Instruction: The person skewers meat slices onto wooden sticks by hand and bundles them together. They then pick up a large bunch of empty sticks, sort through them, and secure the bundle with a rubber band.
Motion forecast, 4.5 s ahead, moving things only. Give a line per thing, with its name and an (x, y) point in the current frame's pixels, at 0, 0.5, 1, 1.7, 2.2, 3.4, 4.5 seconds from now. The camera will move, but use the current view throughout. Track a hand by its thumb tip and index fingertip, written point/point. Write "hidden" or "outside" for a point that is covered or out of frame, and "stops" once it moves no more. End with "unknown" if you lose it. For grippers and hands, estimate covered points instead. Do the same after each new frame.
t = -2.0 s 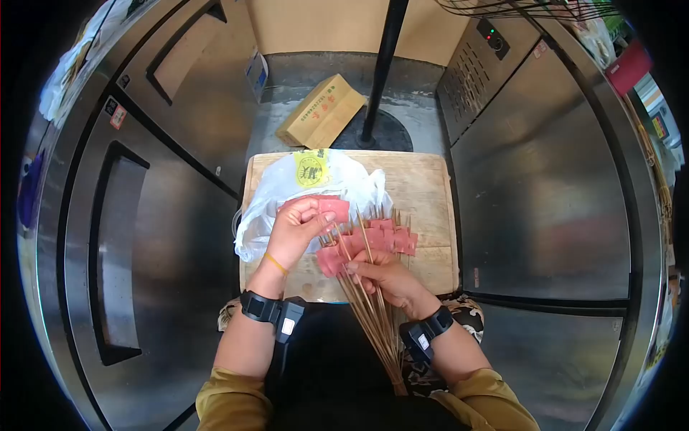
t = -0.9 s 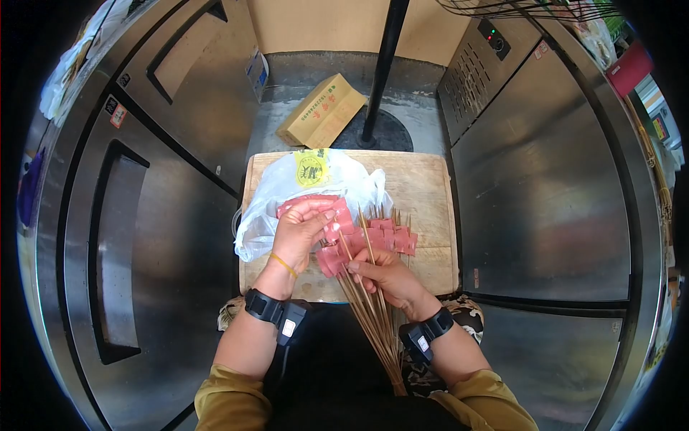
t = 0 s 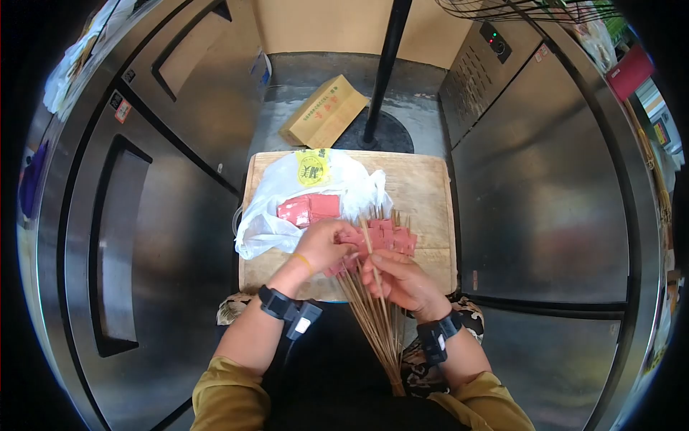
pink meat slice: hidden hidden (316, 205) (333, 202) (329, 201) (341, 230) (352, 239)
left hand: (355, 250)/(355, 237) (320, 215)/(324, 205) (324, 214)/(324, 207) (318, 199)/(322, 192) (323, 200)/(317, 199) (335, 216)/(339, 213) (354, 242)/(353, 235)
right hand: (378, 256)/(368, 266) (368, 257)/(360, 263) (362, 257)/(358, 268) (354, 263)/(356, 270) unknown

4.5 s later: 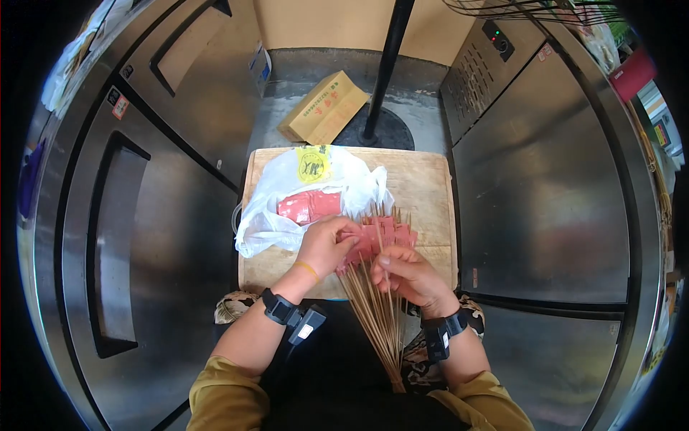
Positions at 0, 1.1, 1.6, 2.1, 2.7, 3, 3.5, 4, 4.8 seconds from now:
pink meat slice: hidden (298, 206) (325, 197) (336, 205) (341, 218) (347, 226) (350, 223) (348, 216) (363, 241)
left hand: (356, 240)/(354, 233) (295, 204)/(290, 200) (322, 192)/(320, 185) (333, 207)/(333, 200) (339, 209)/(342, 200) (346, 215)/(351, 217) (343, 216)/(347, 208) (341, 208)/(341, 202) (360, 242)/(358, 233)
right hand: (384, 257)/(379, 266) (361, 266)/(360, 270) (358, 269)/(358, 275) (355, 269)/(355, 274) (355, 269)/(356, 274) (357, 269)/(358, 272) (357, 265)/(348, 253) (358, 265)/(348, 242) (363, 264)/(372, 267)

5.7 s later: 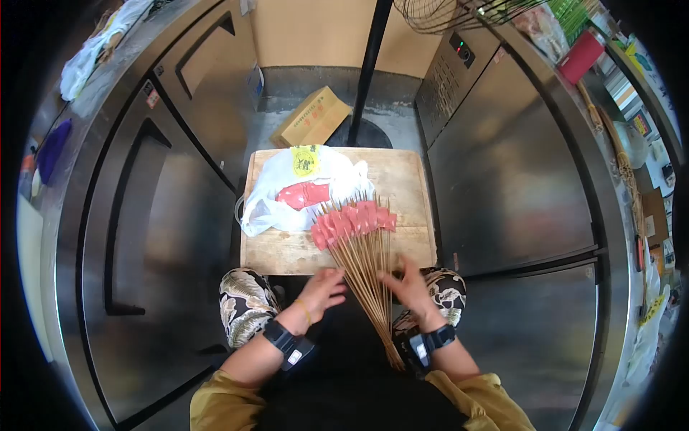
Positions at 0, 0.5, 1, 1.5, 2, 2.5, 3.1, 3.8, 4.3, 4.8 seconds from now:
bundle of meat skewers: (366, 275) (374, 278) (384, 291) (386, 287) (451, 274) (416, 203) (387, 273) (350, 278) (353, 280) (360, 283)
left hand: (341, 271)/(338, 272) (385, 292)/(374, 279) (390, 286)/(394, 280) (394, 289)/(400, 277) (402, 247)/(430, 252) (300, 283)/(314, 280) (344, 262)/(385, 279) (365, 311)/(368, 279) (353, 303)/(354, 271) (368, 298)/(371, 275)
right hand: (382, 276)/(400, 256) (371, 319)/(392, 293) (395, 301)/(397, 296) (405, 268)/(398, 261) (428, 275)/(425, 271) (415, 167)/(416, 176) (371, 284)/(367, 277) (376, 273)/(378, 251) (383, 272)/(380, 269) (378, 278)/(373, 277)

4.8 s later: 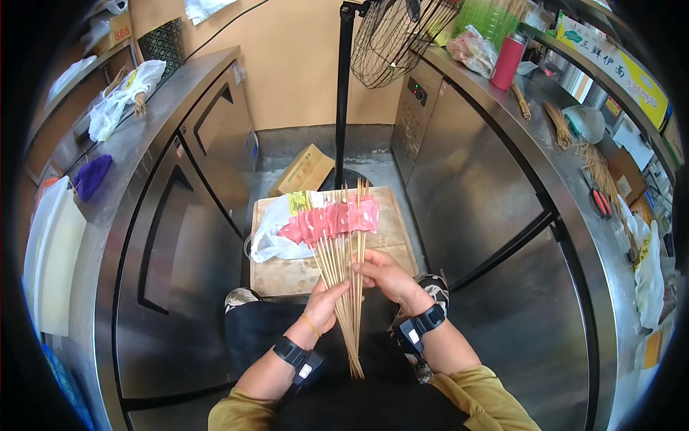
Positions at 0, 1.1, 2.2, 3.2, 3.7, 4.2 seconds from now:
bundle of meat skewers: (342, 273) (345, 267) (347, 268) (306, 266) (354, 216) (368, 219)
left hand: (349, 283)/(351, 267) (356, 287)/(359, 278) (344, 255)/(349, 250) (325, 251)/(325, 251) (282, 233)/(280, 228) (282, 232)/(281, 226)
right hand: (354, 265)/(350, 265) (347, 275)/(339, 270) (336, 299)/(336, 287) (315, 294)/(318, 288) (360, 238)/(364, 237) (370, 242)/(379, 240)

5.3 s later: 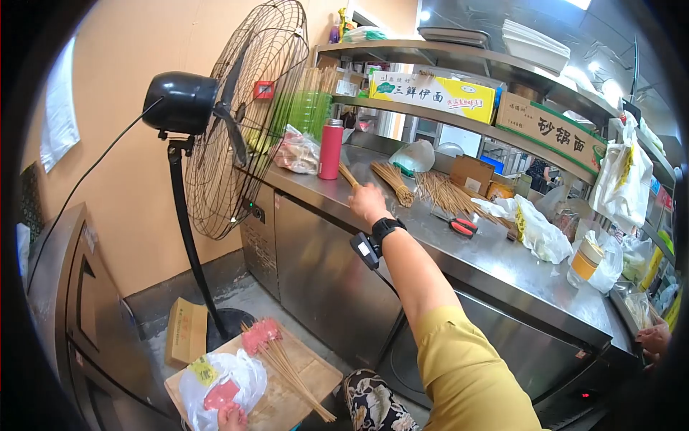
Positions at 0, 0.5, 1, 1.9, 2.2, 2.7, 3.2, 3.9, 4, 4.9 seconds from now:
large bunch of empty wooden sticks: (393, 183) (393, 182) (392, 202) (439, 244) (322, 346) (294, 405) (302, 407) (307, 409) (303, 410) (380, 255)
left hand: (236, 408)/(231, 400) (238, 409)/(235, 402) (231, 413)/(228, 410) (249, 428)/(245, 424) (304, 422)/(295, 400) (287, 430)/(281, 420) (287, 430)/(288, 429) (288, 429)/outside (283, 424)/(289, 429) outside
right hand: (354, 196)/(359, 190) (401, 195)/(406, 189) (405, 203)/(409, 211) (450, 287)/(446, 273) (347, 400)/(332, 402) outside outside outside outside (381, 292)/(382, 297)

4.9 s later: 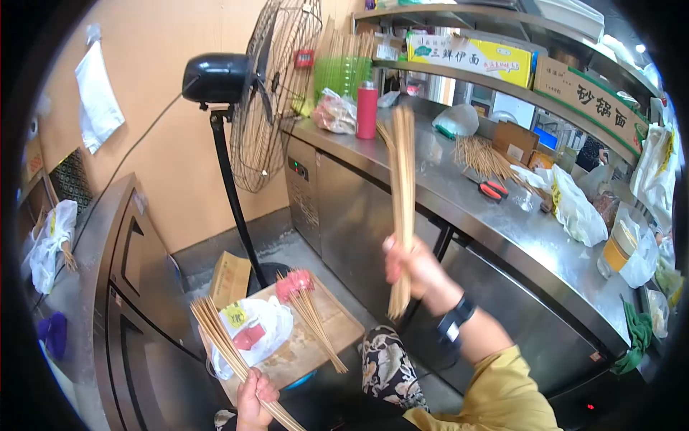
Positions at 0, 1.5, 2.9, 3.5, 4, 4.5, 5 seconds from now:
large bunch of empty wooden sticks: (404, 210) (418, 153) stops
smaller bunch of empty wooden sticks: (243, 370) (312, 385) (309, 386) stops
left hand: (249, 372)/(255, 377) (322, 414)/(319, 408) (319, 416)/(318, 405) stops
right hand: (388, 241)/(390, 247) (300, 314)/(286, 319) (328, 357)/(323, 350) (328, 353)/(328, 352) (330, 355)/(329, 354) (329, 354)/(329, 353) (342, 326)/(346, 326)

